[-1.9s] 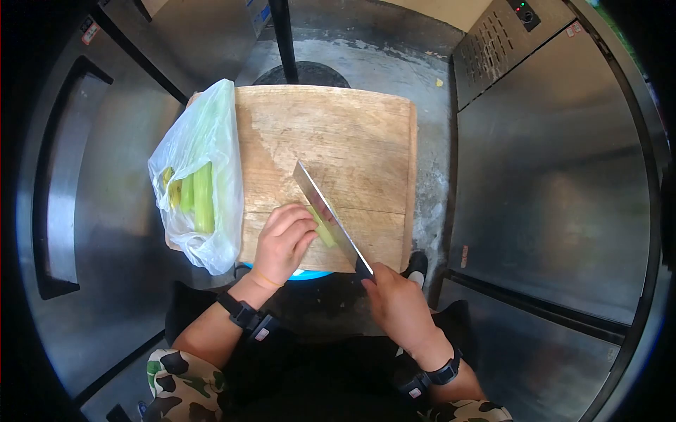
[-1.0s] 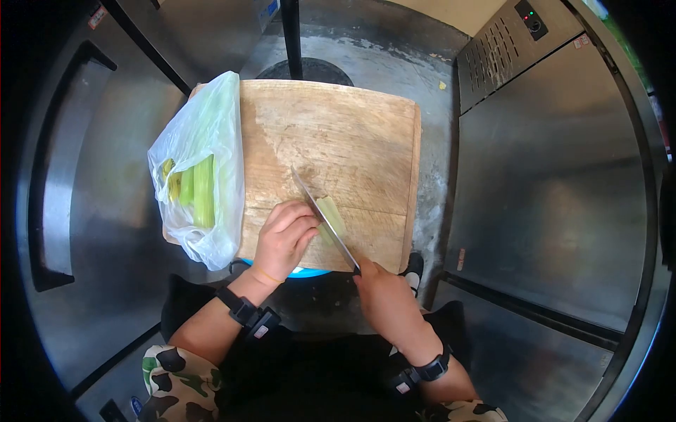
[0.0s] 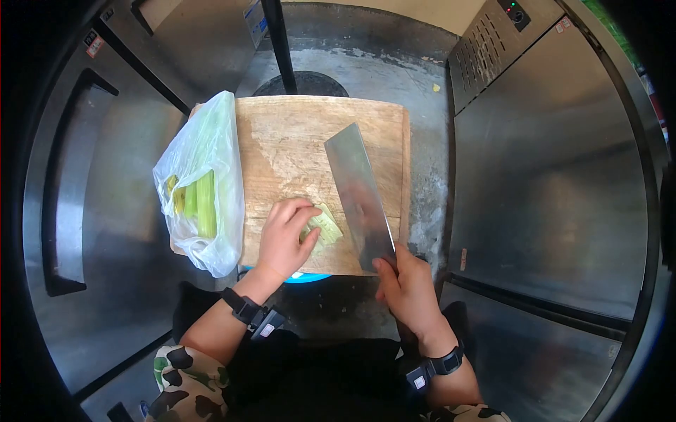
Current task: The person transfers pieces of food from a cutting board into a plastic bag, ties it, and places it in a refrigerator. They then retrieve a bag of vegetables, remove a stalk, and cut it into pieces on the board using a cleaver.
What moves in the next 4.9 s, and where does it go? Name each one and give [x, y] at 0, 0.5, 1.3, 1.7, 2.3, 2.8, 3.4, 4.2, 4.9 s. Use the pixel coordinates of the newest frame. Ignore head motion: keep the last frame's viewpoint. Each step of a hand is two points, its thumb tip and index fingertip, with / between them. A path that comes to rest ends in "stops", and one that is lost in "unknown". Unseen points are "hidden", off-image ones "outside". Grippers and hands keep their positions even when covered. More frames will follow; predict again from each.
steel cleaver with black handle: [359, 197] [356, 202] [325, 222] [324, 222] [322, 229] [325, 228] [334, 219] [329, 224] [328, 225]
pale green vegetable stalk piece: [314, 231] [309, 237] [303, 238] [299, 231] [307, 235] [307, 240] [289, 220] [313, 236] [318, 236]
left hand: [315, 230]/[316, 218] [306, 214]/[305, 205] [293, 240]/[289, 226] [287, 230]/[287, 223] [298, 224]/[295, 215] [303, 245]/[302, 224] [290, 232]/[283, 222] [307, 241]/[310, 231] [311, 240]/[309, 231]
right hand: [377, 265]/[381, 262] [376, 268]/[380, 265] [360, 277]/[363, 268] [362, 278]/[364, 268] [360, 284]/[362, 271] [361, 282]/[362, 268] [363, 274]/[368, 270] [362, 279]/[364, 267] [368, 285]/[371, 277]

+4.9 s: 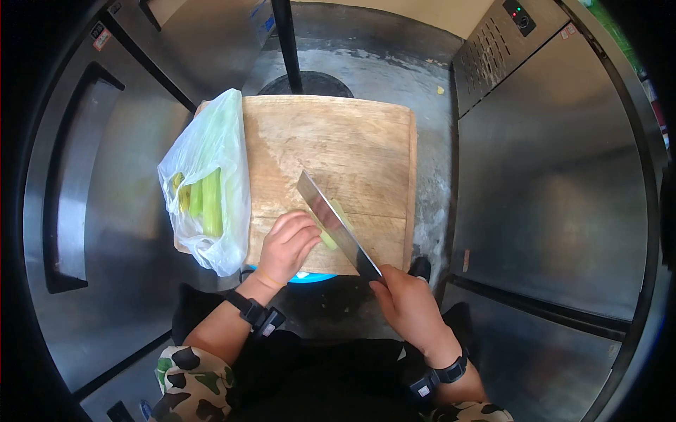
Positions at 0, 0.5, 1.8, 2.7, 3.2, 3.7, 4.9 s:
steel cleaver with black handle: [336, 225] [336, 235] [333, 226] [348, 202] [333, 223] [329, 221] [340, 218]
right hand: [375, 285]/[379, 277] [377, 293]/[382, 285] [367, 278]/[373, 274] [373, 265]/[380, 261] [369, 282]/[375, 275] [364, 280]/[372, 272] [370, 271]/[374, 262]

